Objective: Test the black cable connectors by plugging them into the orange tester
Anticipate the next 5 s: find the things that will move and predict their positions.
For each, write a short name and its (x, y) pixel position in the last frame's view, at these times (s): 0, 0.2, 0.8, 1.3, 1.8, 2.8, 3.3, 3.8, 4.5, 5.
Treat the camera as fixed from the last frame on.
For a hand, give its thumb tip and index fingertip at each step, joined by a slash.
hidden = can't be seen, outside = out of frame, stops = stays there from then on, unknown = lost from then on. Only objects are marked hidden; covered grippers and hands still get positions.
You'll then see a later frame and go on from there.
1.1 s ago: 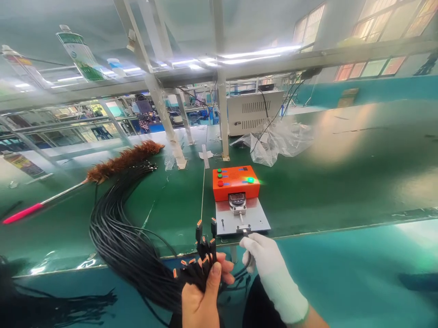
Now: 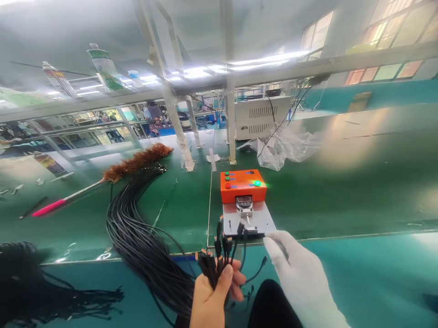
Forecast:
bundle of black cables: (149, 258) (147, 257) (149, 251) (148, 247) (146, 256) (151, 245) (147, 253) (148, 253) (148, 246) (145, 255)
black cable: hidden (244, 249) (256, 260) (254, 257) hidden hidden hidden hidden hidden hidden
black cable: hidden hidden hidden hidden (238, 254) (254, 254) hidden hidden hidden hidden
left hand: (234, 263)/(240, 266) (237, 270)/(240, 269) (220, 264)/(223, 262) (222, 260)/(223, 253) (235, 267)/(234, 271) (220, 260)/(222, 250) (235, 265)/(239, 266) (221, 261)/(225, 256) (218, 261)/(220, 258) (224, 259)/(230, 266)
right hand: (265, 238)/(262, 238) (248, 239)/(242, 250) (249, 232)/(245, 246) (249, 231)/(245, 245) (242, 251)/(232, 250) (249, 234)/(247, 243) (252, 252)/(246, 236) (249, 239)/(253, 253) (246, 233)/(248, 244) (253, 252)/(253, 260)

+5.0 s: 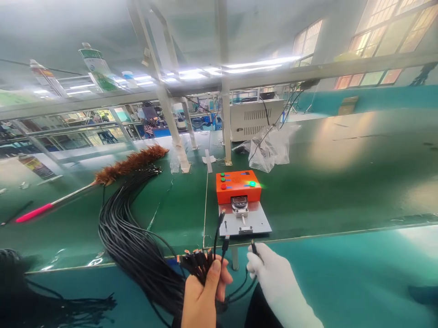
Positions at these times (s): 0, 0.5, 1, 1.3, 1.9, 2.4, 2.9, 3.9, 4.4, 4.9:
bundle of black cables: (140, 258) (142, 256) (144, 251) (142, 252) (141, 257) (143, 252) (140, 253) (144, 253) (145, 249) (141, 257)
black cable: (257, 262) (250, 260) (249, 257) (249, 256) (252, 261) (251, 258) (251, 260) hidden hidden hidden
left hand: (221, 259)/(227, 266) (222, 263)/(224, 264) (223, 262)/(227, 263) (224, 263)/(227, 263) (225, 265)/(228, 266) (226, 264)/(228, 267) (225, 263)/(228, 263) (225, 262)/(227, 265) (223, 262)/(224, 259) (229, 267)/(235, 268)
right hand: (250, 252)/(250, 260) (246, 235)/(241, 248) (246, 232)/(241, 243) (247, 233)/(240, 242) (244, 238)/(249, 250) (243, 233)/(247, 245) (244, 240)/(248, 252) (245, 237)/(242, 249) (244, 234)/(240, 244) (253, 247)/(251, 230)

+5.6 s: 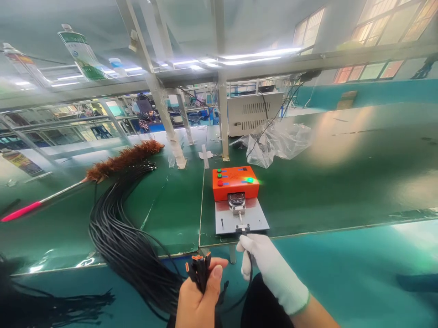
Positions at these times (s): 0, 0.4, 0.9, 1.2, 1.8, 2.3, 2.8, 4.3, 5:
bundle of black cables: (131, 258) (134, 252) (127, 269) (128, 263) (131, 258) (127, 259) (130, 262) (132, 253) (129, 261)
black cable: hidden hidden hidden (238, 263) (246, 257) (245, 258) hidden hidden hidden
left hand: (219, 265)/(225, 266) (215, 267)/(217, 270) (219, 265)/(222, 269) (212, 262)/(216, 261) (211, 265)/(218, 257) (214, 264)/(217, 263) (213, 263)/(218, 262) (207, 260)/(213, 261) (207, 263)/(211, 257)
right hand: (240, 234)/(240, 249) (239, 230)/(238, 245) (248, 262)/(246, 246) (239, 246)/(232, 260) (241, 233)/(236, 245) (241, 240)/(237, 250) (242, 241)/(238, 257) (241, 232)/(238, 244) (246, 240)/(241, 255)

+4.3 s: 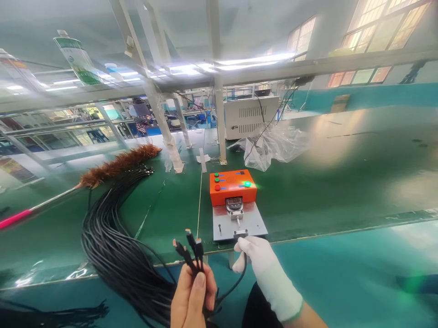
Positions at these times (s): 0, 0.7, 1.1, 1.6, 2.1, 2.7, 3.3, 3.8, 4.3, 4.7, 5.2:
bundle of black cables: (125, 264) (123, 272) (125, 270) (125, 268) (112, 289) (123, 273) (125, 267) (124, 270) (115, 284) (119, 277) (125, 272)
black cable: hidden hidden hidden hidden (233, 261) (250, 267) (246, 265) (245, 264) hidden hidden hidden
black cable: hidden hidden hidden hidden hidden (203, 246) (205, 247) (212, 248) (231, 259) (253, 270) (247, 266)
black cable: hidden hidden hidden hidden hidden (197, 259) (197, 260) (203, 258) (221, 266) (204, 268) (207, 267)
left hand: (205, 270)/(211, 271) (205, 273)/(209, 266) (210, 274)/(213, 265) (210, 271)/(213, 259) (230, 287)/(236, 281) (205, 273)/(209, 264) (208, 274)/(211, 266) (215, 270)/(217, 263) (228, 281)/(236, 282) (217, 278)/(223, 280) (219, 278)/(225, 278)
right hand: (239, 238)/(236, 251) (244, 246)/(240, 262) (240, 240)/(237, 252) (240, 240)/(236, 251) (238, 252)/(228, 246) (244, 243)/(241, 256) (240, 236)/(236, 247) (239, 236)/(235, 246) (250, 254)/(243, 234) (248, 245)/(245, 257) (241, 242)/(236, 251)

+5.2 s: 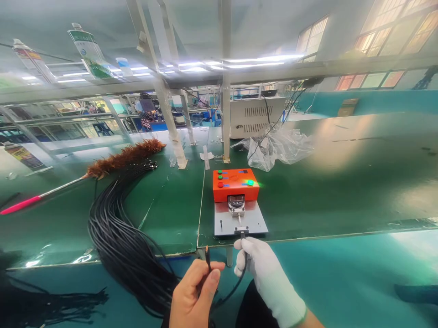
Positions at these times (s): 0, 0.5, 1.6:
black cable: (208, 259) (208, 258) (245, 264)

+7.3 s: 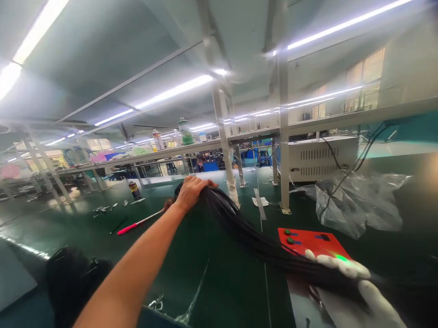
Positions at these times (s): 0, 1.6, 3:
bundle of black cables: (264, 248) outside hidden

